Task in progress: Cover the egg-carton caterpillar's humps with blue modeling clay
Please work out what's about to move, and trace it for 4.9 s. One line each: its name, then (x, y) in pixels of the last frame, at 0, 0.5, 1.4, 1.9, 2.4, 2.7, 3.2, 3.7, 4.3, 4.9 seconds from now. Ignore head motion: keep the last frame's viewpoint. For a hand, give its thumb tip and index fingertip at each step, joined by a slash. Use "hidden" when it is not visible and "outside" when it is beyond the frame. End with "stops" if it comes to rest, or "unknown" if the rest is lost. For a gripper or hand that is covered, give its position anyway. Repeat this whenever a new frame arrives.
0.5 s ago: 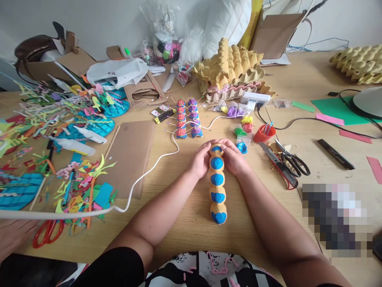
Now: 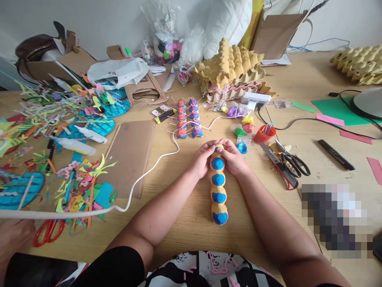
right hand: (217, 148)/(220, 144) (220, 146)/(220, 143) (224, 146)/(222, 143) (220, 150)/(220, 142) (220, 150)/(219, 142) (220, 150)/(220, 143) (218, 151)/(219, 143) (222, 148)/(221, 142) (223, 147)/(221, 144) (225, 146)/(221, 140)

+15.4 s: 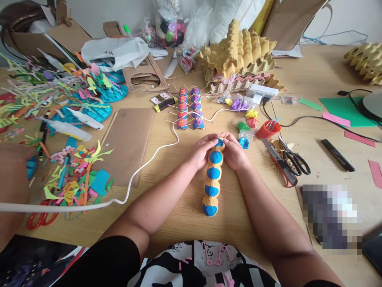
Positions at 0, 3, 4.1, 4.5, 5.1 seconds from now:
right hand: (223, 138)/(222, 137) (359, 106)/(309, 113) (223, 139)/(220, 136) (217, 144)/(219, 136) (217, 147)/(219, 135)

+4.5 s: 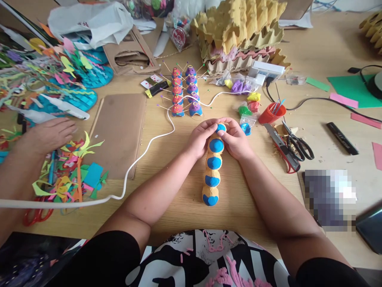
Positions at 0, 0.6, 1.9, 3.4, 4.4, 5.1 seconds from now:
left hand: (220, 121)/(217, 122) (218, 119)/(216, 121) (224, 129)/(220, 118) (217, 121)/(216, 117) (218, 123)/(216, 118) (213, 119)/(215, 116)
right hand: (218, 130)/(219, 122) (217, 133)/(219, 121) (226, 126)/(225, 121) (216, 133)/(219, 120) (213, 131)/(214, 123) (218, 128)/(219, 118)

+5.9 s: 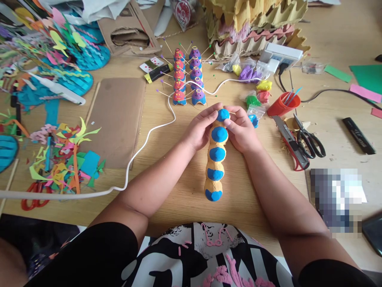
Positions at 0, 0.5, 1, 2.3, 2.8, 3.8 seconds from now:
right hand: (225, 119)/(226, 109) (230, 117)/(229, 109) (229, 117)/(229, 111) (226, 117)/(228, 111) (225, 118)/(229, 111) (232, 113)/(231, 111)

